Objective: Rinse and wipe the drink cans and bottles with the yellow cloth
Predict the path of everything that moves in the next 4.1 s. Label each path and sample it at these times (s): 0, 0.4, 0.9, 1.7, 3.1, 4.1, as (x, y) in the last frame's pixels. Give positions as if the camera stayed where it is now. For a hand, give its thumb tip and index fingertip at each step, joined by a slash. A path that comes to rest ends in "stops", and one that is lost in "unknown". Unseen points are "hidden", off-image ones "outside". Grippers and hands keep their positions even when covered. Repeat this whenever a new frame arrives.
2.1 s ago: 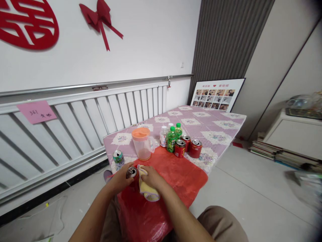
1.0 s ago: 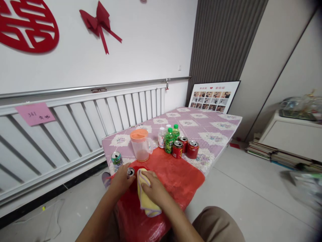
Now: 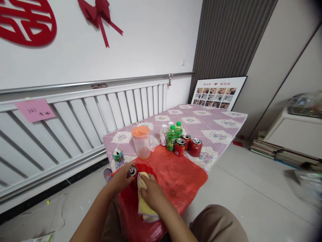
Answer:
yellow cloth: (145, 200) (142, 215) (147, 197) (148, 186) (146, 195) (149, 195)
right hand: (143, 190)/(140, 175) (138, 206)/(132, 187) (145, 185)/(143, 171) (144, 173)/(138, 167) (145, 183)/(144, 169) (145, 183)/(142, 172)

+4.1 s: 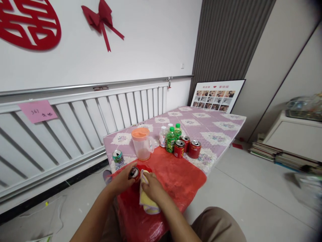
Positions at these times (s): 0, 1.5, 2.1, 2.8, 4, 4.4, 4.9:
red drink can: (135, 175) (134, 178) (134, 177) (134, 178) (179, 165) (189, 160) (190, 158)
yellow cloth: (148, 196) (167, 181) (165, 180) (167, 178) (181, 172) stops
left hand: (132, 180)/(138, 163) (131, 180)/(136, 164) (131, 180)/(137, 166) (134, 181)/(132, 163) (182, 167)/(176, 149) (192, 162)/(182, 148) (193, 164)/(190, 156)
right hand: (144, 184)/(142, 173) (163, 173)/(160, 162) (164, 185)/(162, 171) (165, 185)/(162, 171) (182, 178)/(179, 159) (190, 169)/(190, 157) (191, 165)/(193, 156)

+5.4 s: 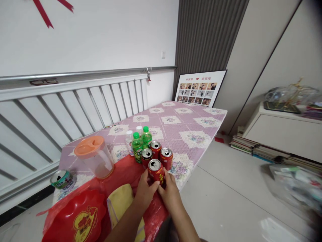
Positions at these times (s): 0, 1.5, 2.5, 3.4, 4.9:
yellow cloth: (123, 208) (123, 208) (123, 208) (123, 208) (122, 216)
left hand: (158, 182)/(154, 168) (154, 187)/(152, 171) (154, 187)/(151, 170) (155, 224)/(155, 203) unknown
right hand: (159, 182)/(163, 167) (163, 183)/(162, 173) (163, 181)/(163, 172) (162, 187)/(160, 189) (125, 207)/(126, 183)

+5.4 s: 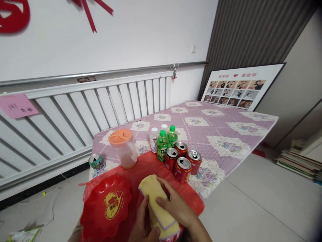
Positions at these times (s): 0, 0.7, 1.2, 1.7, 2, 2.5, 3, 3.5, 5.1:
green drink can: (97, 163) (97, 163) (97, 162) (99, 161) (99, 161) (101, 173) (110, 193) (111, 193) (115, 190)
left hand: (161, 225)/(148, 194) (126, 200)/(125, 179) (96, 164)/(94, 155) (103, 161)/(97, 152) (103, 160)/(97, 151) (100, 174)/(96, 156) (107, 199)/(108, 175) (108, 200)/(111, 181) (112, 199)/(111, 182)
right hand: (157, 199)/(155, 178) (163, 191)/(161, 179) (164, 182)/(163, 175) (163, 180)/(162, 174) (163, 179)/(162, 174) (164, 179)/(162, 174) (163, 181)/(162, 177) (161, 182)/(162, 178) (127, 141)/(130, 146)

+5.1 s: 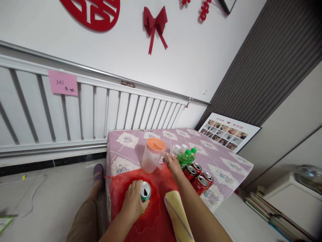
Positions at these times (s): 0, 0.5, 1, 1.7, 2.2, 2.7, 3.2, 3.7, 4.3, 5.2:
clear pitcher with orange lid: (152, 155) (150, 151) (167, 162) (180, 184) (175, 188) (174, 189) (172, 187) (169, 184) stops
left hand: (145, 199)/(144, 183) (145, 200)/(143, 183) (145, 201)/(143, 183) (143, 201)/(142, 182) (143, 200)/(140, 180) stops
right hand: (166, 152)/(163, 157) (159, 143)/(159, 142) (183, 145)/(187, 157) (189, 164)/(198, 174) (176, 168)/(188, 175) (171, 170)/(182, 176) (166, 169)/(177, 175) (161, 168)/(170, 174) (159, 167)/(169, 172) (158, 168)/(168, 173)

